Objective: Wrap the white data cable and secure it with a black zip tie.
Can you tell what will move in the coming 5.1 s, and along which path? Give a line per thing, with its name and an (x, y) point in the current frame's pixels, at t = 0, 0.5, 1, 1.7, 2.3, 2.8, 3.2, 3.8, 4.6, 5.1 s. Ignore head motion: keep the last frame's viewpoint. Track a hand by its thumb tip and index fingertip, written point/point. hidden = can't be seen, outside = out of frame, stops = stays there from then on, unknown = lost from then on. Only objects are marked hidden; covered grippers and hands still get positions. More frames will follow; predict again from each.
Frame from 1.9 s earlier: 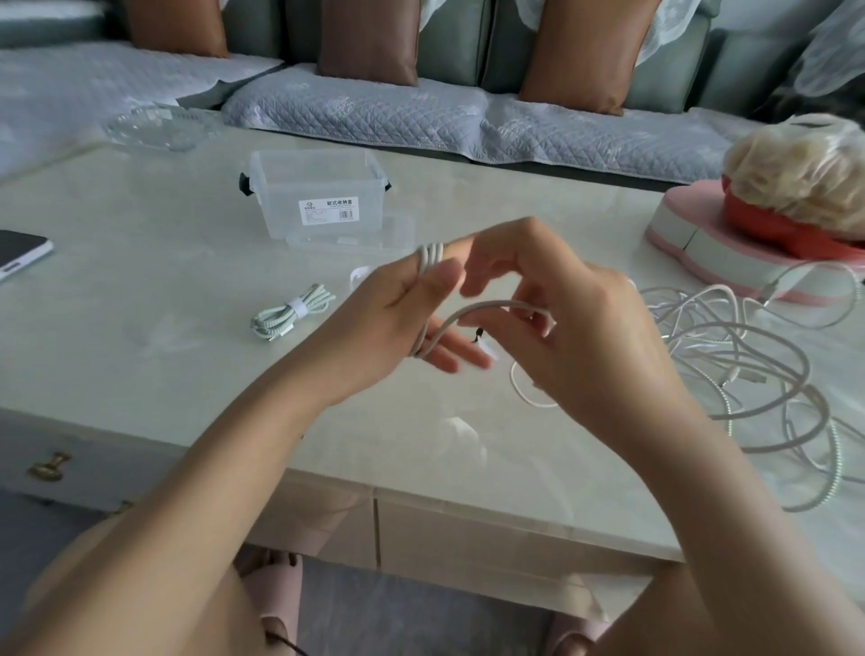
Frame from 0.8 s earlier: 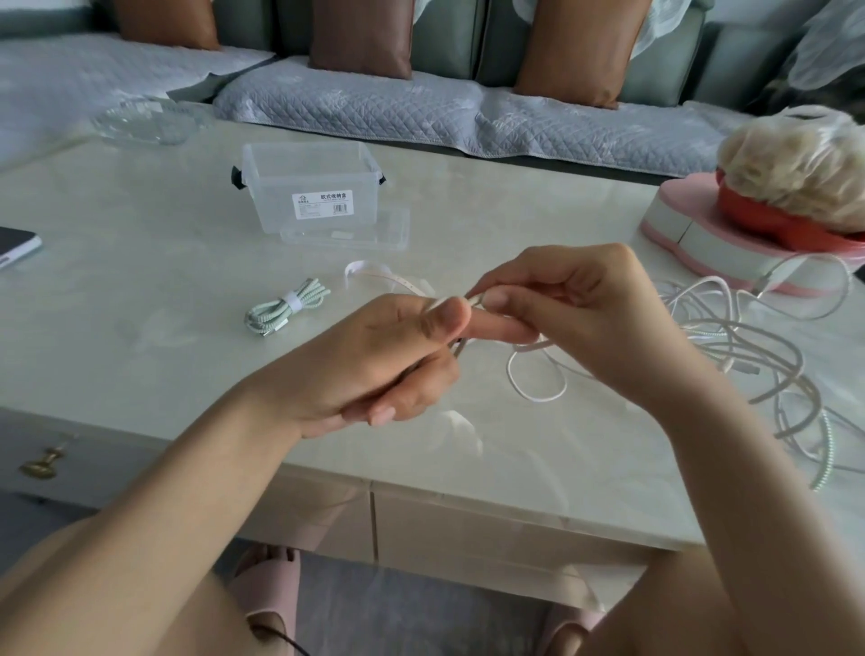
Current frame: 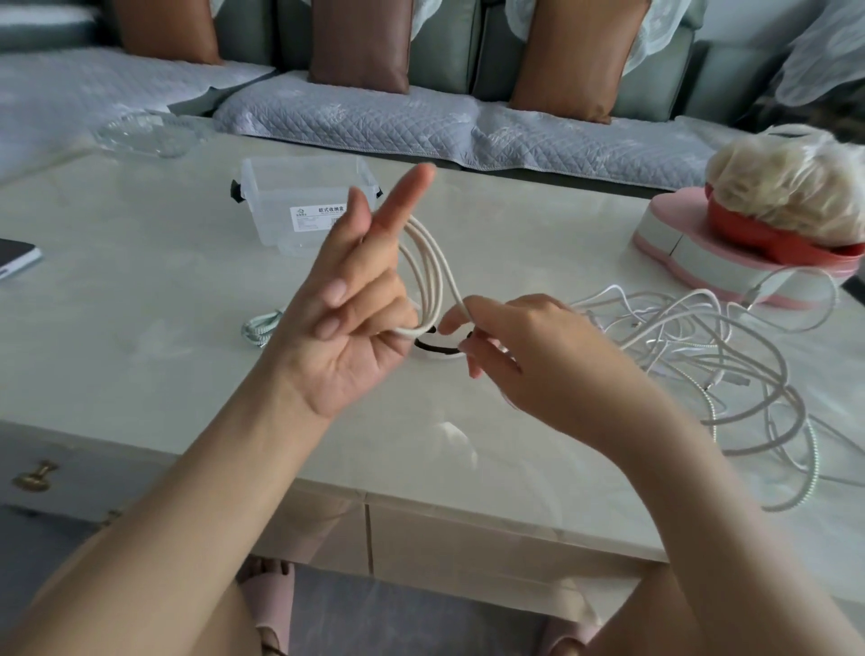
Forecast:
white data cable: (427, 277) (405, 286) (403, 286) (360, 258) (425, 284) (431, 299) (439, 296) (424, 282) (442, 322) (415, 311)
left hand: (384, 208)/(462, 204) (373, 208)/(437, 177) (380, 197)/(441, 177) (360, 188)/(345, 146) (470, 290)/(506, 264) (469, 318)/(436, 358) (467, 295)/(479, 367) (428, 254)/(447, 329) (478, 297)/(526, 387) (400, 214)/(484, 199)
right hand: (461, 337)/(438, 326) (485, 356)/(441, 318) (489, 371)/(444, 350) (509, 351)/(452, 338) (497, 298)/(462, 292) (488, 310)/(460, 278) (614, 291)/(596, 247) (542, 236)/(504, 230) (534, 251)/(541, 262) (463, 325)/(460, 339)

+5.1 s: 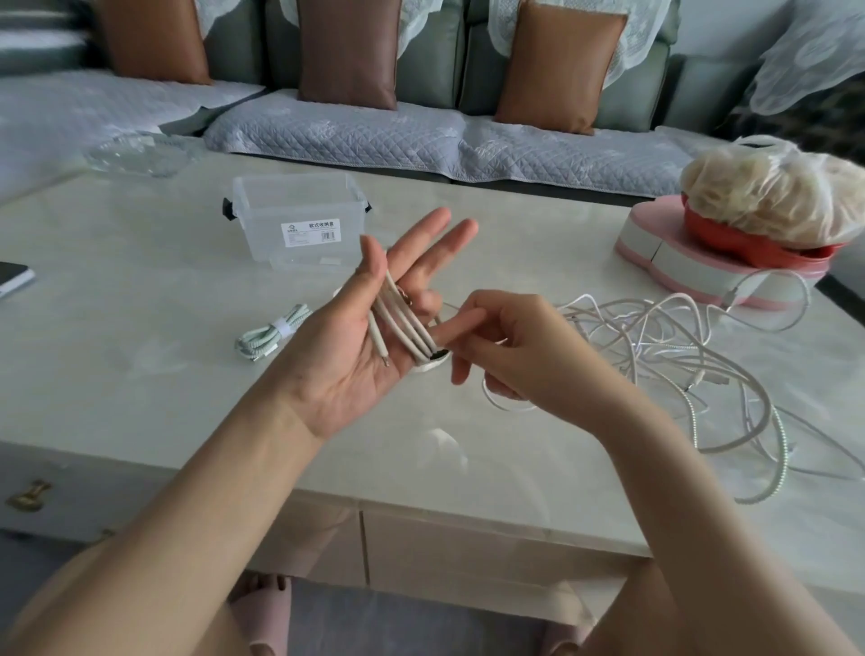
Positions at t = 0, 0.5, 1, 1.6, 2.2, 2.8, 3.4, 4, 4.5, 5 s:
white data cable: (403, 322) (386, 304) (397, 304) (419, 332) (446, 366) (445, 388) (445, 372) (461, 369) (453, 340) (462, 357)
left hand: (385, 231)/(465, 214) (348, 227)/(405, 208) (369, 220)/(427, 212) (431, 257)/(476, 330) (438, 267)/(470, 378) (433, 253)/(481, 339) (427, 253)/(451, 316) (448, 388)/(437, 337) (443, 322)/(428, 342) (503, 372)/(462, 396)
right hand: (449, 333)/(446, 347) (428, 359)/(446, 349) (421, 340)/(413, 336) (419, 334)/(426, 308) (418, 334)/(438, 304) (428, 326)/(448, 315) (456, 310)/(457, 331) (469, 306)/(469, 329) (461, 282)/(447, 317) (451, 295)/(460, 332)

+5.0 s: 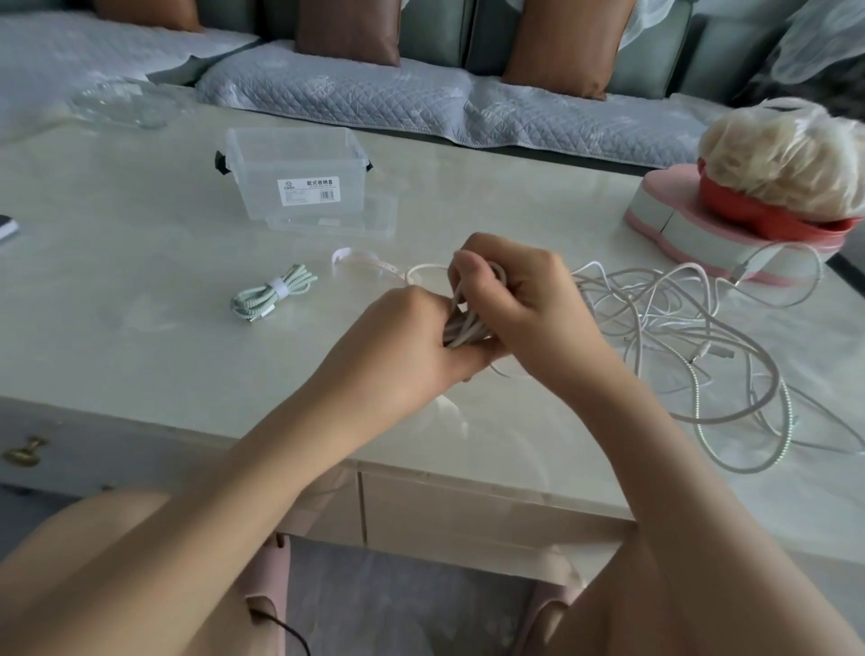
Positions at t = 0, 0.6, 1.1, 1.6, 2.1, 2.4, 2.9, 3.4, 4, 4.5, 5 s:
white data cable: (466, 318) (456, 347) (435, 369) (437, 365) (463, 371) (438, 397) (418, 403) (333, 282) (315, 267) (322, 259) (387, 258)
black cable tie: (408, 312) (408, 312) (408, 312) (408, 312) (408, 312) (408, 312) (408, 312) (408, 312) (385, 304) (471, 198) (485, 239)
left hand: (508, 335)/(465, 358) (476, 248)/(463, 373) (471, 334)/(513, 391) (447, 369)/(436, 405) (477, 357)/(496, 408) (453, 354)/(470, 415) (441, 373)/(435, 415) (341, 275)/(347, 308) (323, 259)/(334, 295) (327, 250)/(338, 286) (394, 251)/(406, 283)
right hand: (457, 251)/(464, 292) (481, 219)/(496, 299) (469, 241)/(490, 325) (424, 318)/(431, 343) (433, 309)/(488, 365) (424, 300)/(471, 357) (409, 304)/(435, 365) (450, 346)/(420, 320) (415, 302)/(409, 286) (477, 200)/(474, 205) (509, 253)/(505, 254)

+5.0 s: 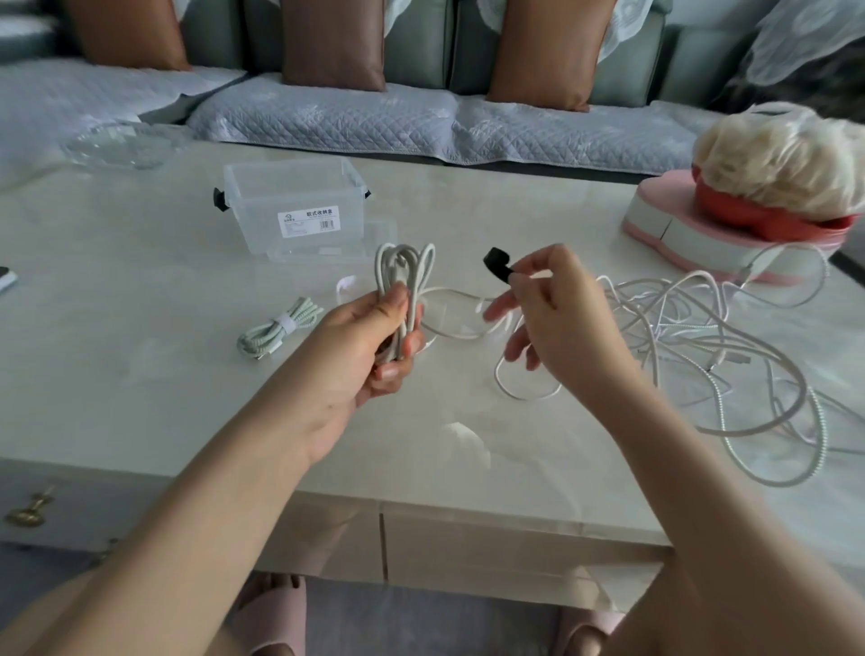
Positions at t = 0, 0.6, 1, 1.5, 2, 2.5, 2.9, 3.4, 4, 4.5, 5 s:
white data cable: (400, 291) (517, 322) (500, 305) (455, 275) (431, 295) (431, 341) (451, 344) (489, 314) (504, 285) (468, 311) (467, 324)
black cable tie: (500, 266) (475, 281) (462, 285) (434, 258) (411, 284) (445, 309) (461, 300) (483, 291) (497, 271) (455, 293) (464, 292)
left hand: (407, 283)/(421, 315) (517, 313)/(545, 352) (492, 303)/(509, 326) (448, 266)/(448, 275) (432, 287)/(430, 301) (442, 312)/(459, 322) (459, 309)/(490, 311) (470, 293)/(501, 293) (473, 270)/(470, 299) (449, 280)/(446, 310) (458, 272)/(439, 307)
right hand: (520, 275)/(518, 277) (521, 312)/(502, 275) (505, 305)/(504, 252) (471, 296)/(496, 285) (441, 324)/(434, 327) (439, 323)/(466, 315) (452, 302)/(453, 302) (468, 290)/(477, 288) (480, 277)/(494, 264) (449, 297)/(470, 303) (447, 325)/(470, 324)

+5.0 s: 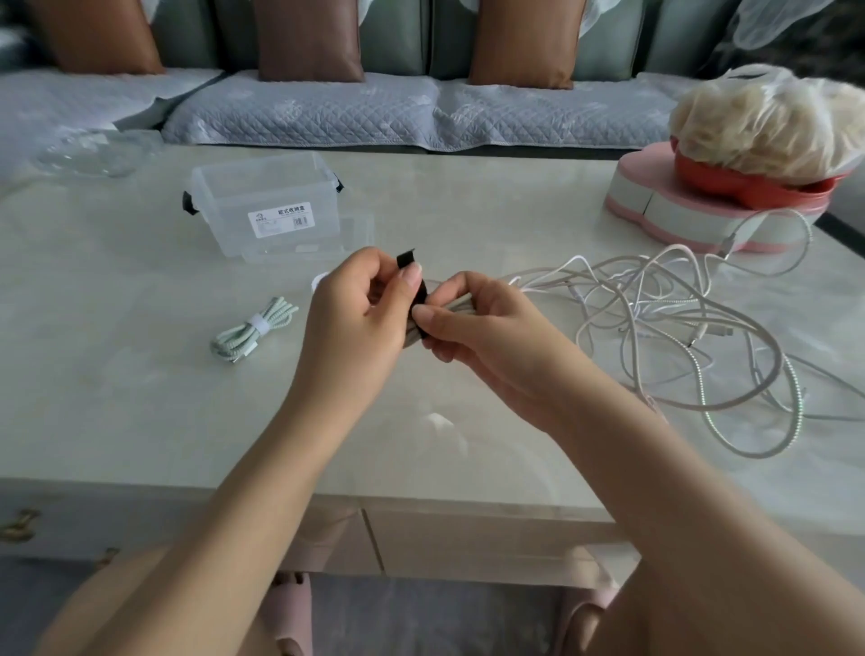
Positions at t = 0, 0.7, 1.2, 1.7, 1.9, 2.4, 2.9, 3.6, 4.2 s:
white data cable: (430, 314) (450, 306) (450, 303) (432, 305) (433, 308) (428, 297) (426, 308) (430, 307) (442, 315)
black cable tie: (415, 281) (456, 282) (444, 277) (422, 268) (428, 281) (423, 278) (412, 291) (416, 291) (432, 301)
left hand: (417, 262)/(398, 299) (449, 273)/(445, 268) (448, 276)/(462, 288) (427, 268)/(424, 287) (437, 274)/(439, 290) (426, 271)/(425, 296) (415, 279)/(419, 297) (418, 283)/(422, 309) (428, 287)/(442, 294)
right hand: (412, 316)/(433, 314) (447, 288)/(472, 286) (449, 288)/(467, 279) (432, 279)/(455, 280) (431, 281)/(458, 284) (424, 272)/(436, 280) (414, 321)/(421, 292) (411, 318)/(427, 313) (433, 315)/(459, 273)

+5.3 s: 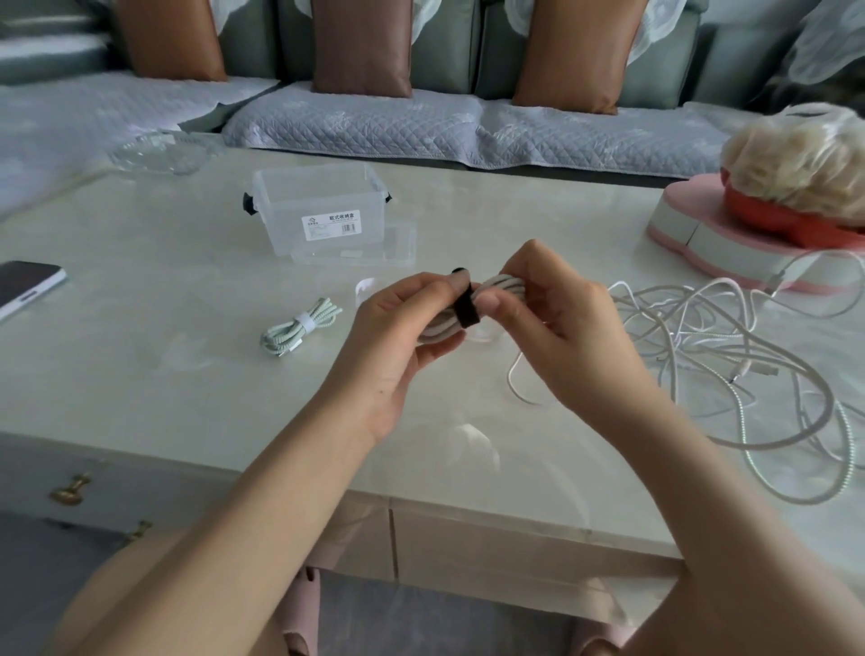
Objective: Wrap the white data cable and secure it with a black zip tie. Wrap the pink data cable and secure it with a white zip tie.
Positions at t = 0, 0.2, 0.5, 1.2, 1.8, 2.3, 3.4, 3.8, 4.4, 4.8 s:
white data cable: (466, 307) (473, 304) (464, 306) (318, 298) (318, 333) (308, 316) (303, 322) stops
black cable tie: (465, 303) (472, 304) (480, 294) (327, 295) (322, 333) (305, 319) (314, 318) stops
pink data cable: (737, 372) (737, 372) (737, 372) (737, 372) (737, 372) (737, 372) (754, 387) (712, 372) (613, 337) (623, 281)
left hand: (467, 279)/(481, 300) (475, 273)/(479, 292) (507, 309)/(495, 292) (327, 297)/(321, 290) (328, 341)/(317, 322) (310, 325)/(288, 286) (656, 409)/(674, 351) (664, 404)/(587, 412) (477, 241)/(493, 248) (471, 243)/(484, 246)
right hand: (480, 287)/(507, 303) (484, 281)/(510, 309) (495, 270)/(508, 312) (468, 302)/(483, 306) (454, 324)/(474, 322) (447, 338)/(467, 326) (638, 448)/(643, 451) (711, 357)/(693, 344) (572, 374)/(568, 321) (596, 293)/(588, 319)

